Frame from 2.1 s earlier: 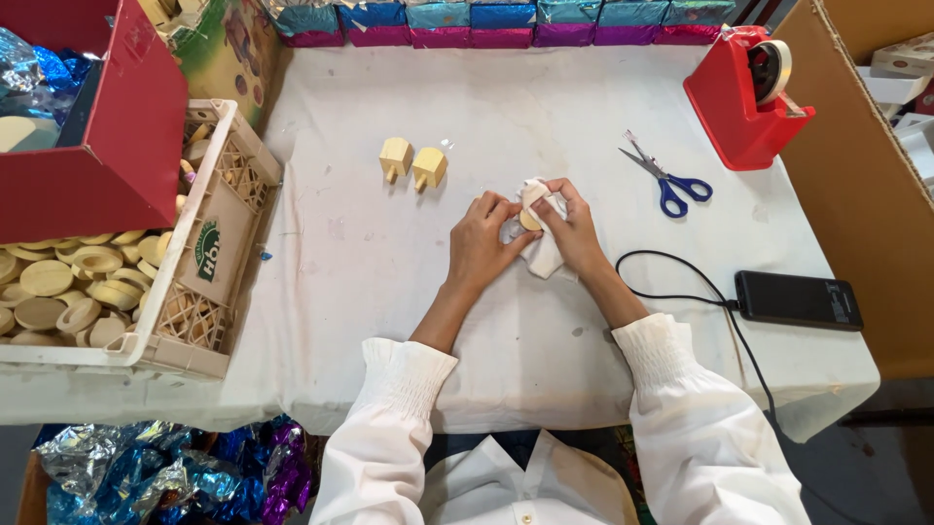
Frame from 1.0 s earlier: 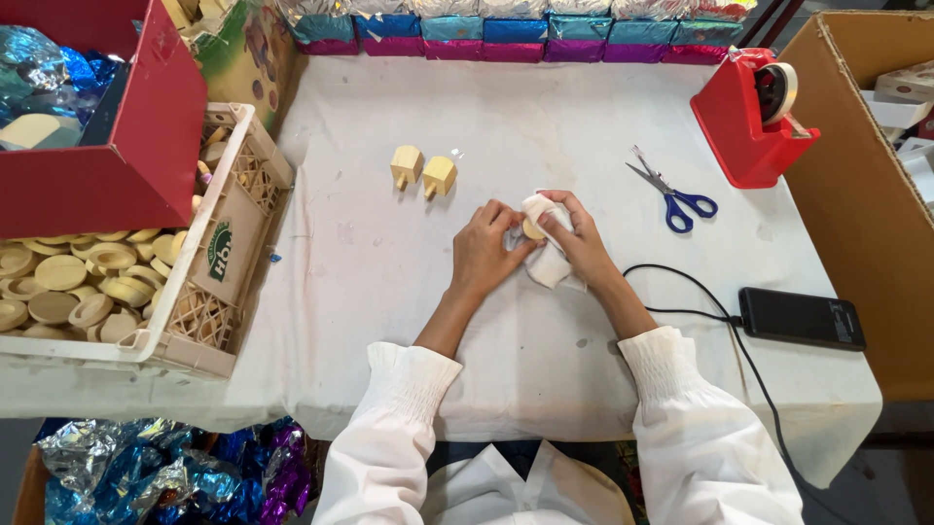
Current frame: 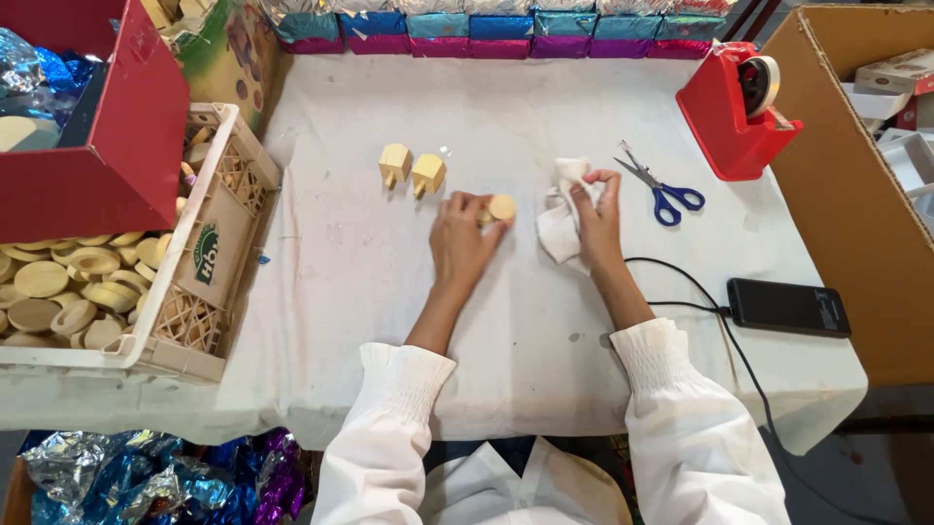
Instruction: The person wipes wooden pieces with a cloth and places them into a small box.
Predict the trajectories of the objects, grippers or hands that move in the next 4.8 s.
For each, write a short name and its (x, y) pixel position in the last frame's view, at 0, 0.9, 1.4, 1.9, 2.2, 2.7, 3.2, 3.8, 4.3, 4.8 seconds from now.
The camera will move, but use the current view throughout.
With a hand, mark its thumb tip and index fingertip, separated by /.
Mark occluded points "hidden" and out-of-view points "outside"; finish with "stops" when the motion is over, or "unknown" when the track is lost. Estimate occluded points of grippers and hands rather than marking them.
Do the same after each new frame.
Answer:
white cloth: (565, 216) (567, 215) (568, 216) (567, 216) (567, 216) (565, 217) (532, 246) (542, 213) (574, 233) (578, 235)
round wooden piece: (501, 209) (485, 209) (485, 209) (443, 186) (408, 192) (396, 200) (389, 196) stops
left hand: (511, 224)/(492, 204) (493, 223)/(472, 185) (493, 225)/(470, 180) (458, 199)/(427, 174) (423, 202)/(385, 181) (411, 211)/(364, 185) (531, 237)/(513, 201) (559, 252)/(532, 218) (554, 245)/(553, 227) (557, 253)/(558, 233)
right hand: (574, 185)/(589, 181) (579, 185)/(592, 182) (577, 186)/(591, 180) (577, 186)/(591, 181) (576, 185)/(590, 181) (572, 187)/(587, 182) (521, 226)/(525, 205) (543, 225)/(531, 205) (639, 151)/(640, 116) (862, 39)/(874, 22)

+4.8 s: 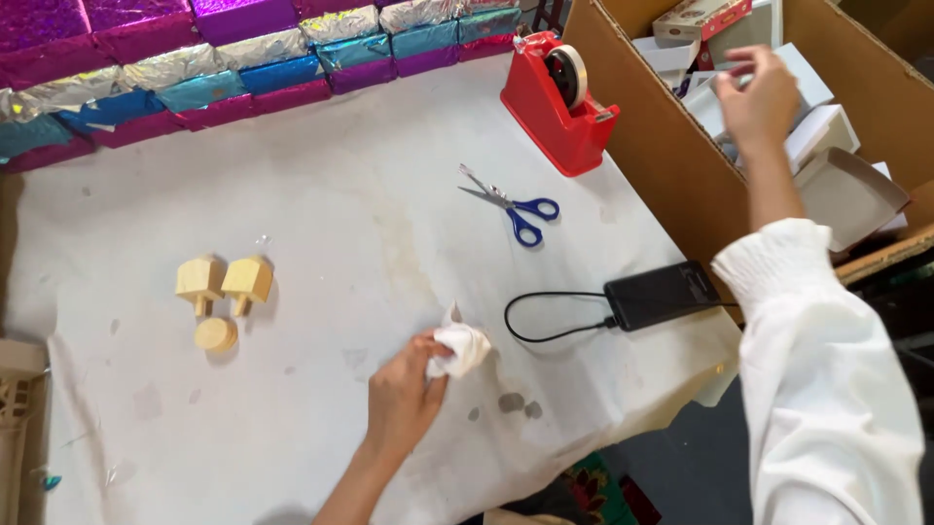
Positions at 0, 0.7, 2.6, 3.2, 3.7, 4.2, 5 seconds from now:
white cloth: (460, 347) (482, 356) (472, 386) (477, 409) (406, 413) (365, 444) (380, 425)
small white box: hidden hidden outside (296, 264) (181, 372) stops
red and tan cardboard box lid: (846, 200) (846, 200) (846, 200) (846, 200) (846, 200) (723, 157) (772, 133)
left hand: (440, 370)/(435, 352) (460, 365)/(453, 369) (443, 410)/(450, 390) (451, 426)/(465, 413) (384, 429)/(399, 417) (338, 465)/(341, 455) (357, 443)/(346, 439)
right hand: (722, 76)/(730, 57) (739, 152)/(733, 131) (757, 35)/(763, 31) (456, 222)/(442, 209) (616, 112)/(633, 77) (702, 189)/(728, 167) (772, 119)/(824, 100)

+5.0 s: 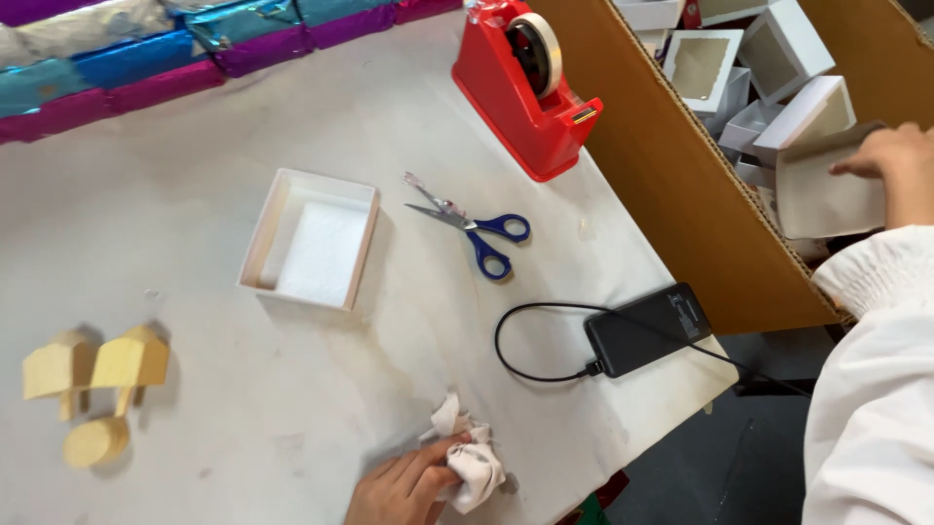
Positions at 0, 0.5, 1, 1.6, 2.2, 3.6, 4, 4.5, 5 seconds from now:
white cloth: (470, 461) (489, 492) (469, 461) (483, 459) (476, 455) (399, 425) (480, 356) (418, 384) (425, 374)
small white box: (309, 241) (309, 241) (309, 241) (309, 241) (309, 241) (434, 341) (421, 362) (436, 371) (438, 378)
red and tan cardboard box lid: (832, 182) (678, 209) (482, 243) (507, 167) (538, 273) (550, 276) stops
left hand: (447, 478)/(440, 473) (457, 518)/(467, 505) (452, 471)/(451, 458) (465, 470)/(464, 455) (459, 464)/(449, 439) (380, 387)/(378, 362) (394, 404)/(376, 375) (421, 414)/(409, 404) (410, 412)/(380, 376)

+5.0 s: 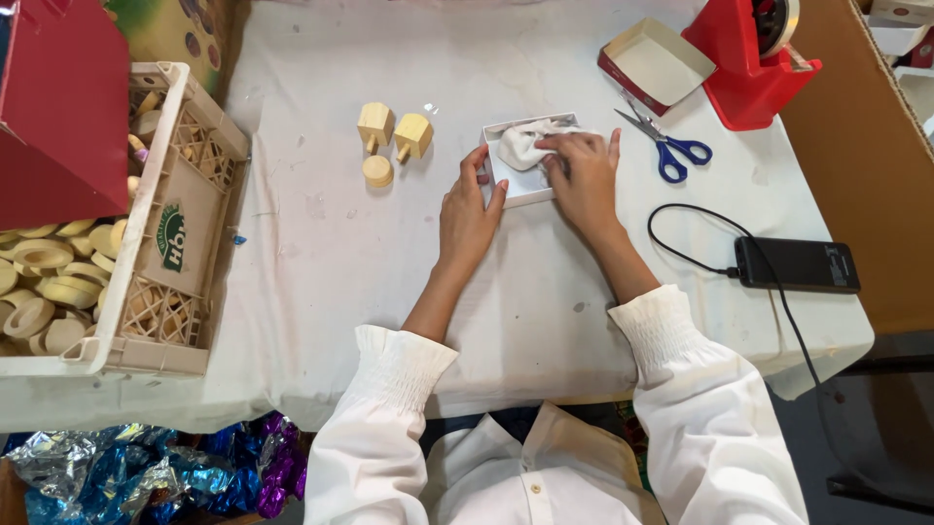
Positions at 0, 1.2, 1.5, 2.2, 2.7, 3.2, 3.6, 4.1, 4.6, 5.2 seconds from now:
white cloth: (527, 146) (517, 173) (521, 151) (517, 143) (526, 133) (536, 121) (528, 165) (533, 144) (493, 153) (491, 152)
small white box: (534, 159) (539, 158) (536, 163) (546, 157) (544, 158) (543, 164) (545, 161) (553, 164) stops
left hand: (507, 184)/(482, 146) (520, 202)/(489, 150) (522, 203)/(494, 154) (517, 200)/(494, 148) (508, 200)/(490, 146) (513, 198)/(490, 148) (507, 202)/(492, 148) (513, 185)/(481, 145) (494, 169)/(474, 155) (464, 150)/(490, 163)
right hand: (548, 160)/(539, 148) (520, 186)/(505, 180) (540, 158)/(529, 144) (504, 174)/(508, 149) (498, 195)/(501, 180) (561, 114)/(569, 95) (510, 179)/(515, 174) (554, 111)/(544, 102) (527, 128)/(501, 125) (508, 151)/(519, 123)

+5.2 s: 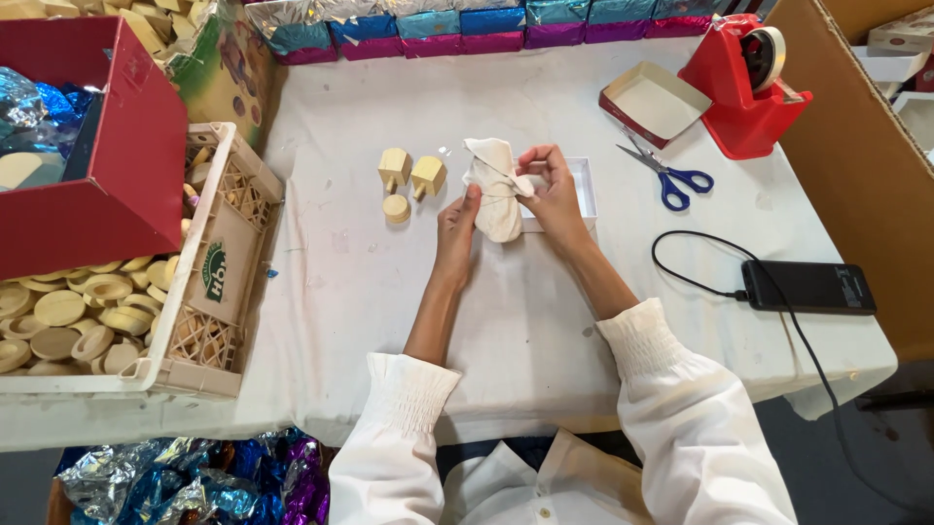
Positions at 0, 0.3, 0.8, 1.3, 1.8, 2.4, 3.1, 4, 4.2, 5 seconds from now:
white cloth: (496, 188) (486, 185) (524, 172) (513, 204) (503, 186) (552, 183) (540, 199) (535, 200) (528, 205) (543, 220)
left hand: (471, 187)/(496, 198) (482, 191)/(497, 198) (471, 189)/(461, 178) (505, 221)/(497, 179) (496, 199)/(489, 187) (534, 236)/(499, 205) (538, 257)/(500, 187) (535, 253)/(501, 186) (533, 247)/(504, 187) (538, 252)/(512, 190)
right hand: (511, 186)/(520, 161) (512, 180)/(497, 167) (529, 169)/(528, 145) (519, 197)/(508, 187) (520, 190)/(519, 173) (559, 194)/(555, 174) (535, 199)/(531, 181) (536, 200)/(525, 180) (522, 201)/(513, 182) (540, 209)/(550, 199)

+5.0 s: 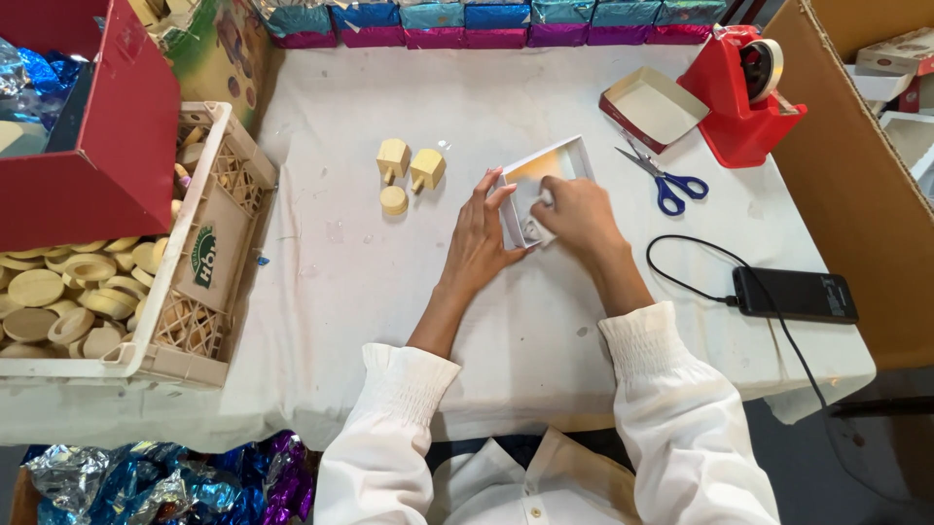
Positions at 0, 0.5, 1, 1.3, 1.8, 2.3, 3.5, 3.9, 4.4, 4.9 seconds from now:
white cloth: (539, 216) (555, 185) (542, 216) (557, 206) (539, 193) (562, 201) (539, 217) (565, 195) (557, 178) (556, 202)
right hand: (537, 205)/(546, 195) (556, 175)/(563, 159) (535, 225)/(520, 210) (561, 215)/(549, 208) (549, 195)/(533, 178) (569, 192)/(573, 182) (537, 224)/(526, 218) (565, 201)/(556, 195) (559, 186)/(549, 168) (563, 198)/(563, 190)

